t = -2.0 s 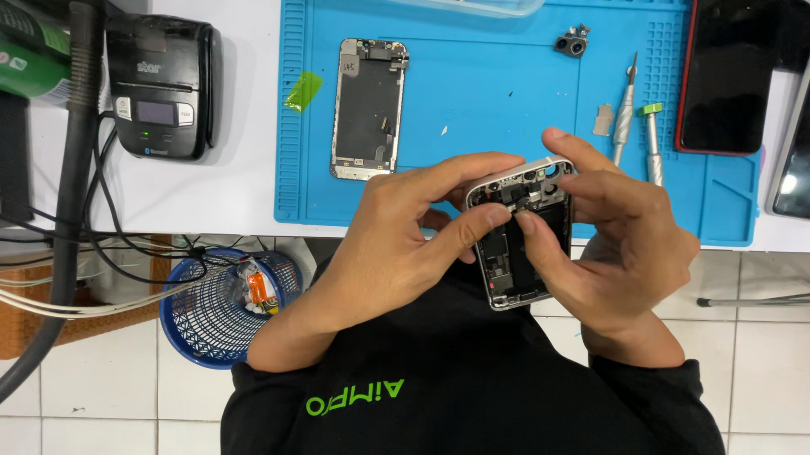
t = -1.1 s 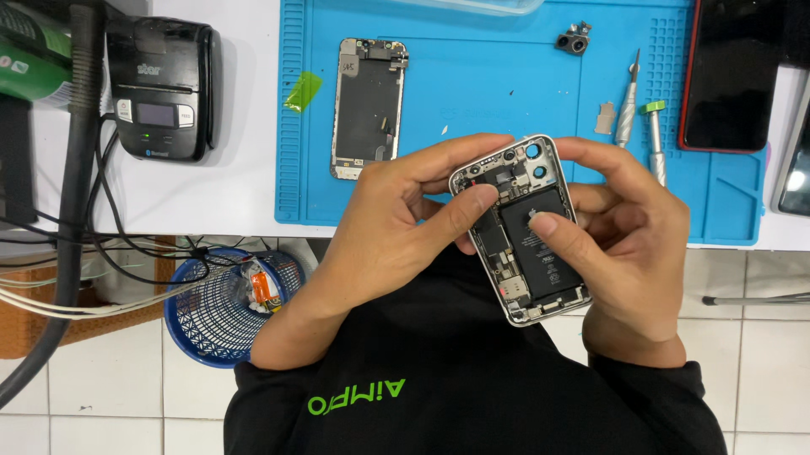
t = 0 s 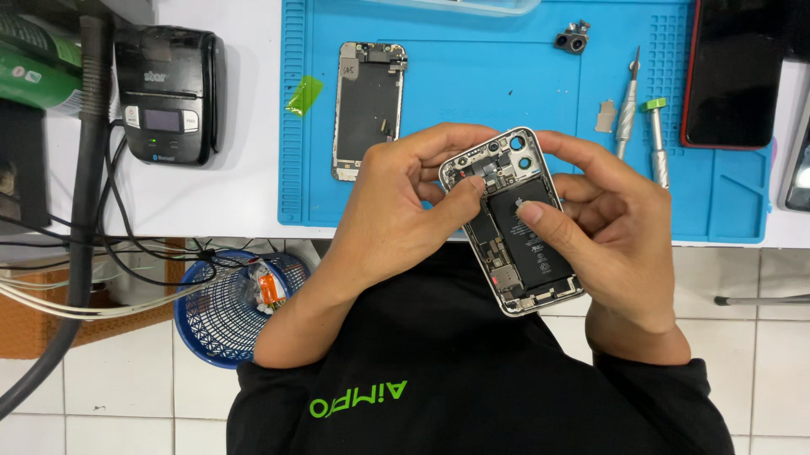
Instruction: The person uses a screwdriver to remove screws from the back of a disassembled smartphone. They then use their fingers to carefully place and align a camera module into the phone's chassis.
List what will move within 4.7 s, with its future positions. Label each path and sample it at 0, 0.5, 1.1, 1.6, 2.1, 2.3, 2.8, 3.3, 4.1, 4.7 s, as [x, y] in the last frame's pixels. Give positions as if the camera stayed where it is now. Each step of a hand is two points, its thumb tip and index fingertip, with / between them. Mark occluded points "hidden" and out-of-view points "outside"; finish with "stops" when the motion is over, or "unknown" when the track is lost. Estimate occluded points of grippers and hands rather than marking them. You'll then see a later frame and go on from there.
open smartphone chassis: [513, 222] [510, 223] [510, 223] [512, 226] [516, 234] [520, 235] [515, 232] [522, 234] [523, 239] [525, 242]
left hand: [484, 178]/[501, 139] [482, 181]/[503, 144] [480, 183]/[505, 146] [484, 186]/[508, 149] [482, 198]/[511, 152] [475, 198]/[509, 152] [480, 192]/[506, 159] [474, 198]/[499, 153] [481, 203]/[498, 160] [476, 209]/[499, 170]
right hand: [521, 205]/[530, 137] [518, 206]/[525, 138] [519, 209]/[529, 141] [524, 216]/[537, 145] [530, 221]/[542, 151] [532, 220]/[539, 150] [527, 220]/[531, 151] [534, 220]/[541, 150] [530, 230]/[545, 159] [536, 231]/[550, 161]

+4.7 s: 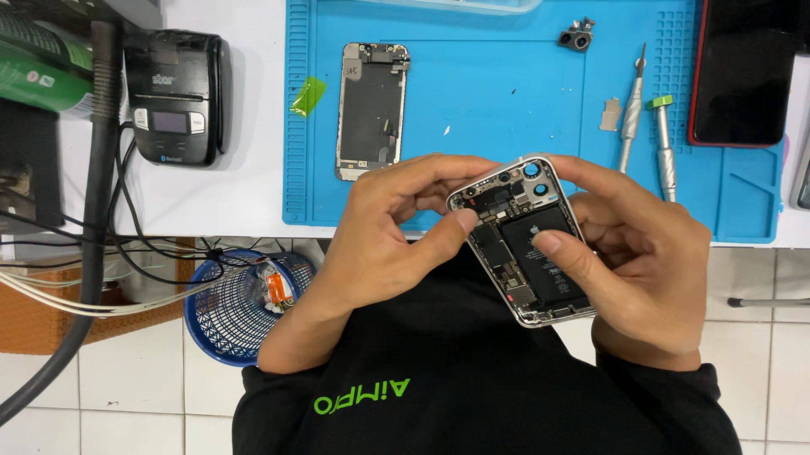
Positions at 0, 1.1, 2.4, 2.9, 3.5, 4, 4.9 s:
left hand: [474, 208]/[498, 169] [464, 218]/[486, 191] [497, 215]/[502, 191] [494, 215]/[501, 191] [491, 218]/[497, 198] [493, 220]/[498, 203] [502, 207]/[513, 154]

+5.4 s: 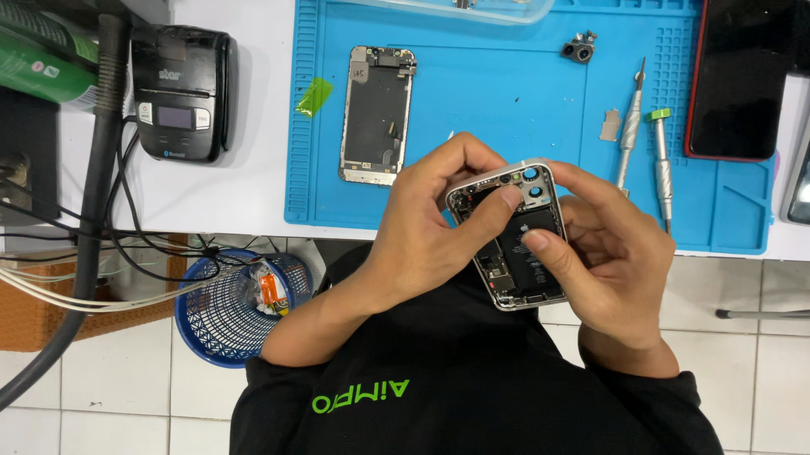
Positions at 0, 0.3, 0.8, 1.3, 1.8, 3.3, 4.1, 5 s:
open smartphone chassis: [513, 235] [511, 239] [524, 242] [526, 240] [520, 228] [464, 216] [459, 210] [456, 188]
dual-lens camera module: [580, 49] [580, 49] [580, 49] [580, 49] [580, 49] [579, 52] [580, 59] [459, 138]
left hand: [516, 188]/[505, 191] [518, 191]/[505, 200] [512, 207]/[514, 183] [487, 197]/[490, 208] [518, 197]/[510, 188] [468, 178]/[462, 179] [456, 174]/[452, 178] [432, 164]/[454, 141]
right hand: [528, 231]/[545, 166] [529, 239]/[550, 171] [542, 237]/[568, 168] [547, 236]/[575, 168] [541, 220]/[567, 155] [618, 25]/[599, 21] [600, 54]/[598, 48] [484, 145]/[502, 136]

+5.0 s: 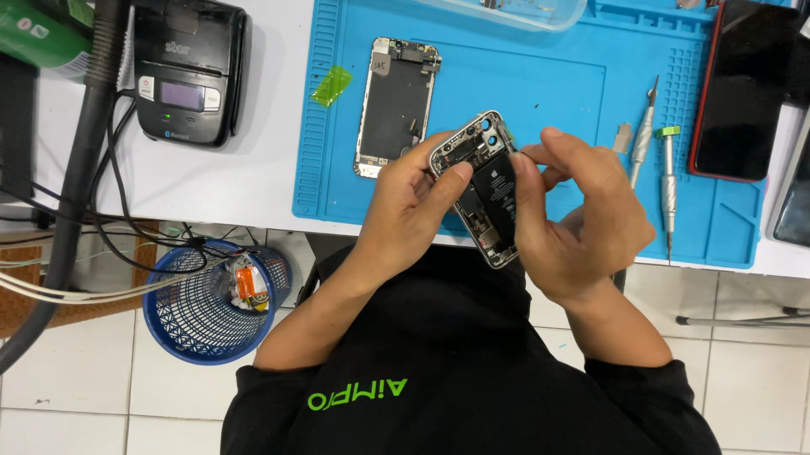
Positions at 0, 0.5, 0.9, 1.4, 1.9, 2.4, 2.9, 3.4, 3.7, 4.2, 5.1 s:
open smartphone chassis: [489, 190] [486, 190] [487, 190] [487, 193] [500, 227] [509, 229] [522, 228] [524, 232] stops
dual-lens camera module: [508, 139] [491, 134] [491, 134] [494, 137] [532, 164] [555, 179] [577, 198] [580, 201] hidden hidden [589, 221]
left hand: [469, 163]/[488, 141] [467, 166]/[485, 136] [469, 166]/[486, 139] [467, 166]/[486, 144] [493, 189]/[503, 192] [515, 203]/[523, 189] [558, 248]/[544, 200] [552, 235]/[551, 204] [546, 232]/[550, 207] [544, 227]/[549, 216] [544, 231]/[530, 221]
right hand: [525, 148]/[553, 140] [496, 147]/[542, 143] [494, 151]/[537, 132] [519, 147]/[554, 108] [528, 167]/[535, 181] [549, 178]/[554, 188] [575, 197]/[566, 192] [574, 202]/[567, 196] [580, 211]/[569, 201] [587, 218]/[573, 207] [585, 225]/[579, 214]

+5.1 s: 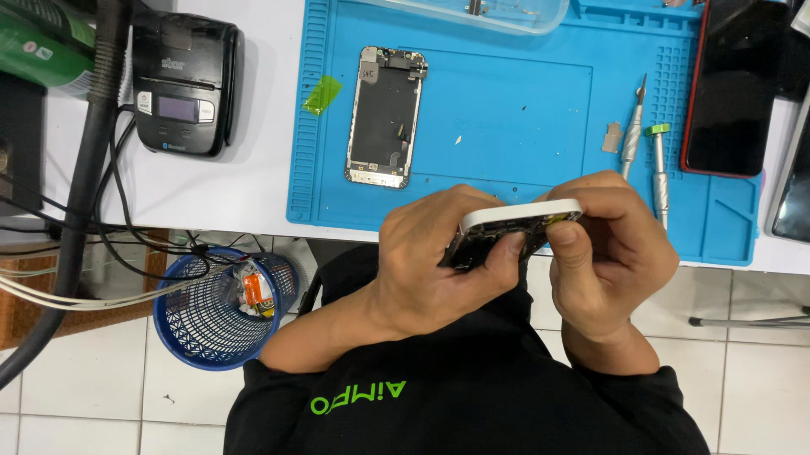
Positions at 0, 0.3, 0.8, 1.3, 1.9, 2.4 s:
dual-lens camera module: [554, 221] [563, 211] [565, 216] [563, 219] [563, 196] [543, 187]
left hand: [517, 232]/[504, 223] [514, 248]/[514, 205] [526, 232]/[513, 213] [523, 231]/[512, 218] [511, 223]/[507, 211] [506, 196]/[507, 196]
right hand: [559, 225]/[557, 214] [565, 213]/[565, 209] [569, 220]/[568, 210] [566, 222]/[568, 211] [565, 200]/[566, 201] [546, 187]/[546, 192]

